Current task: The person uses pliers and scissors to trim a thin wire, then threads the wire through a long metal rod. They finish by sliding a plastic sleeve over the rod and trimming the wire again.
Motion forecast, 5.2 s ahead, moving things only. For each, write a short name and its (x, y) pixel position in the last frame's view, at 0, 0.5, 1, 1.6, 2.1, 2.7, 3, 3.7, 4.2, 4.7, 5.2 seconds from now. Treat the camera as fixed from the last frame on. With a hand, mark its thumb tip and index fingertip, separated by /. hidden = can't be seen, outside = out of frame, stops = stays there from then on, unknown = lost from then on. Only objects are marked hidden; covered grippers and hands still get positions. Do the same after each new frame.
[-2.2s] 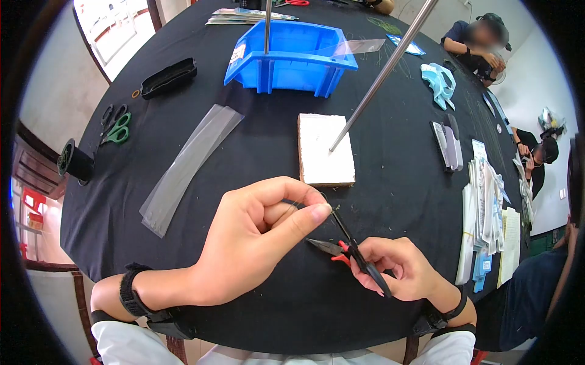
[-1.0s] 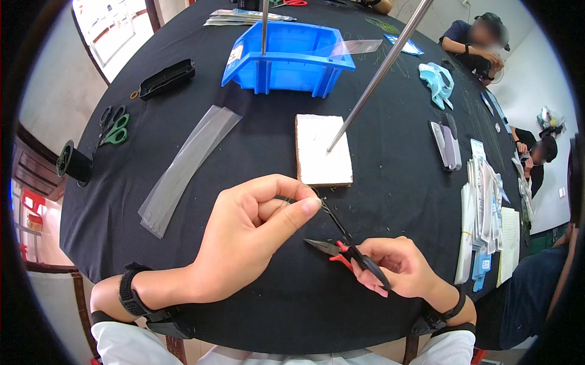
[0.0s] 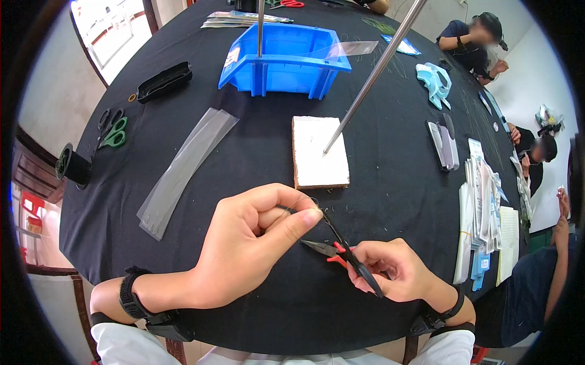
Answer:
black-handled scissors: (352, 256) (351, 254) (383, 219) (375, 210) stops
thin green wire with hooks: (320, 209) (318, 208) (325, 218) (339, 254) (314, 311) (325, 317) (305, 323) (338, 268) (340, 249) (343, 231) (341, 252)
left hand: (309, 215)/(307, 215) (307, 213)/(304, 214) (312, 216)/(310, 214) (329, 268)/(328, 273) (327, 315)/(319, 323) (315, 332)/(306, 338) (283, 360)/(267, 349) (337, 275)/(333, 273) (330, 257)/(327, 252) (333, 230)/(328, 266) (333, 252)/(327, 269)
right hand: (353, 284)/(354, 275) (354, 279)/(349, 269) (381, 250)/(390, 227) (352, 232)/(351, 228) (291, 278)/(289, 268) (285, 282)/(282, 276) (310, 270)/(313, 260) (354, 271)/(350, 254) (354, 243)/(338, 247) (360, 244)/(364, 235) (357, 262)/(356, 258)

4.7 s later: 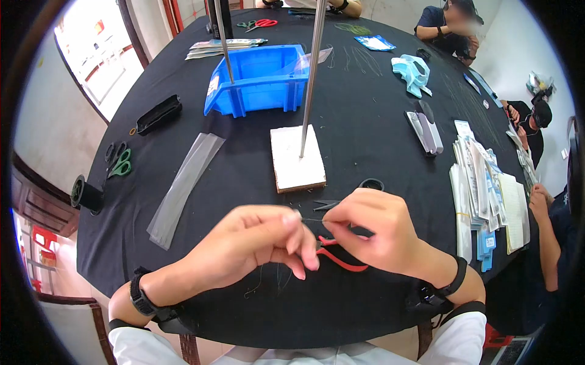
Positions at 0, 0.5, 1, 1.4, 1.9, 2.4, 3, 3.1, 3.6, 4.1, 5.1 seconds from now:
thin green wire with hooks: (309, 219) (313, 240) (313, 244) (312, 242) (307, 243) (308, 236) (295, 227) stops
left hand: (292, 216)/(295, 249) (304, 239)/(305, 257) (306, 251)/(313, 268) (311, 249)/(318, 269) (304, 248)/(312, 268) (297, 242)/(306, 259) (292, 229)/(299, 248) (291, 229)/(298, 248) (284, 225)/(294, 243) unknown
right hand: (333, 231)/(333, 223) (332, 249)/(325, 243) (334, 248)/(325, 239) (333, 247)/(326, 239) (329, 248)/(320, 242) (330, 232)/(332, 224) (355, 252)/(356, 223) (353, 252)/(353, 223) (368, 211)/(370, 198) (373, 220)/(372, 207) (344, 277)/(351, 244)

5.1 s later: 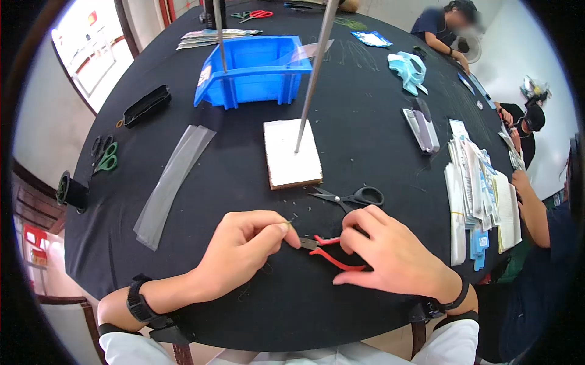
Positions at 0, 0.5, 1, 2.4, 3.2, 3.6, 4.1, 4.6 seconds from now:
red-handled needle-nose pliers: (327, 248) (349, 223) (336, 229) (345, 230) (348, 245) (342, 235) (334, 246) (334, 252)
thin green wire with hooks: (289, 224) (287, 222) (286, 223) (313, 253) (317, 258) (292, 223) stops
left hand: (284, 227)/(293, 245) (282, 226)/(294, 244) (285, 225)/(296, 243) (304, 260)/(308, 272) (312, 259)/(317, 261) (284, 226)/(292, 229) stops
right hand: (342, 278)/(349, 244) (342, 247)/(350, 234) (338, 249)/(340, 231) (331, 259)/(326, 238) (334, 258)/(336, 245) (335, 255)/(330, 238) (328, 269)/(321, 255) (330, 272)/(325, 258)

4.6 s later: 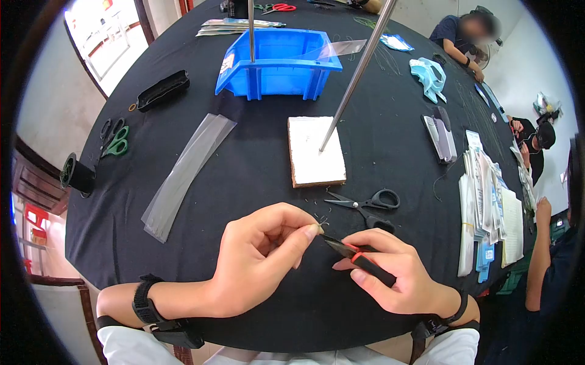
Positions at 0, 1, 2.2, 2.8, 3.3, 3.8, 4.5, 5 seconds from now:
red-handled needle-nose pliers: (357, 256) (360, 255) (369, 266) (368, 266) (369, 267) (367, 254) (355, 255) (355, 254)
thin green wire with hooks: (321, 225) (328, 230) (334, 255) (330, 253) (331, 254) (329, 234) stops
left hand: (312, 230)/(315, 233) (316, 240)/(318, 229) (332, 268)/(340, 241) (330, 268)/(341, 242) (333, 268)/(339, 244) (322, 250)/(320, 231) (318, 243)/(317, 234) (323, 239)/(323, 238)
right hand: (351, 276)/(347, 262) (352, 274)/(358, 270) (367, 286)/(362, 279) (367, 284)/(368, 276) (364, 289)/(362, 277) (359, 275)/(359, 265) (348, 276)/(348, 267) (349, 276)/(350, 263)

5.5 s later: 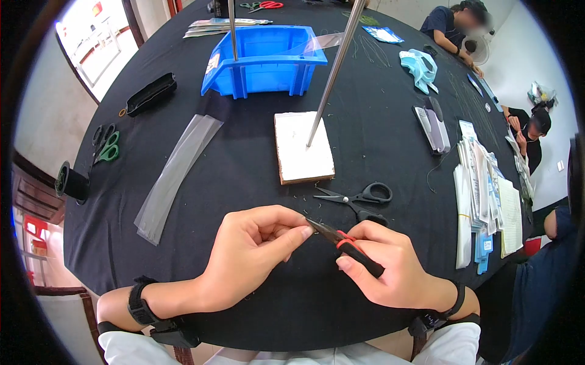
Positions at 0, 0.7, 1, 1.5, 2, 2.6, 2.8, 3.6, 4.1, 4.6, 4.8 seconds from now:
red-handled needle-nose pliers: (346, 243) (352, 235) (353, 244) (356, 243) (353, 248) (353, 244) (357, 238) (354, 242) stops
thin green wire with hooks: (311, 226) (309, 222) (315, 230) (314, 234) (313, 239) (309, 235) (311, 235) stops
left hand: (307, 231)/(307, 230) (303, 225)/(307, 230) (309, 233)/(313, 239) (307, 240)/(312, 245) (303, 250)/(305, 252) (303, 242)/(307, 244) (304, 242)/(306, 245) (305, 242)/(311, 247) (305, 245)/(308, 249) stops
right hand: (339, 266)/(344, 252) (341, 260)/(355, 240) (342, 262)/(357, 251) (347, 261)/(356, 254) (346, 262)/(351, 254) (343, 264)/(354, 250) (356, 253)/(353, 235) (355, 258)/(357, 243) (339, 269)/(357, 242) (345, 254)/(351, 233) (344, 257)/(350, 233)

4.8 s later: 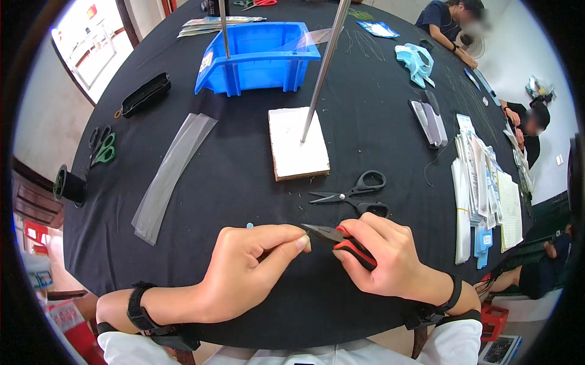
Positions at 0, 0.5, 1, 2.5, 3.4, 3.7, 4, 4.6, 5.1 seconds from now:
black-handled scissors: (353, 197) (353, 197) (353, 197) (353, 197) (353, 197) (360, 202) (356, 238) (338, 255) (336, 255)
red-handled needle-nose pliers: (347, 240) (354, 238) (366, 221) (329, 254) stops
thin green wire with hooks: (307, 235) (309, 231) (297, 215) (330, 263) (312, 234) (307, 224) (307, 225) (305, 221) (302, 221)
left hand: (299, 243)/(300, 247) (300, 241)/(301, 237) (289, 221)/(287, 217) (318, 263)/(320, 259) (302, 238)/(299, 236) (297, 227)/(294, 225) (294, 228)/(293, 226) (291, 225)/(291, 221) (291, 222)/(290, 220)
right hand: (341, 253)/(346, 229) (339, 255)/(346, 229) (350, 244)/(365, 236) (336, 267)/(336, 261) (381, 209)/(378, 184) (374, 227)/(376, 204) (356, 276)/(348, 249) (338, 288)/(334, 264) (332, 288)/(339, 271)

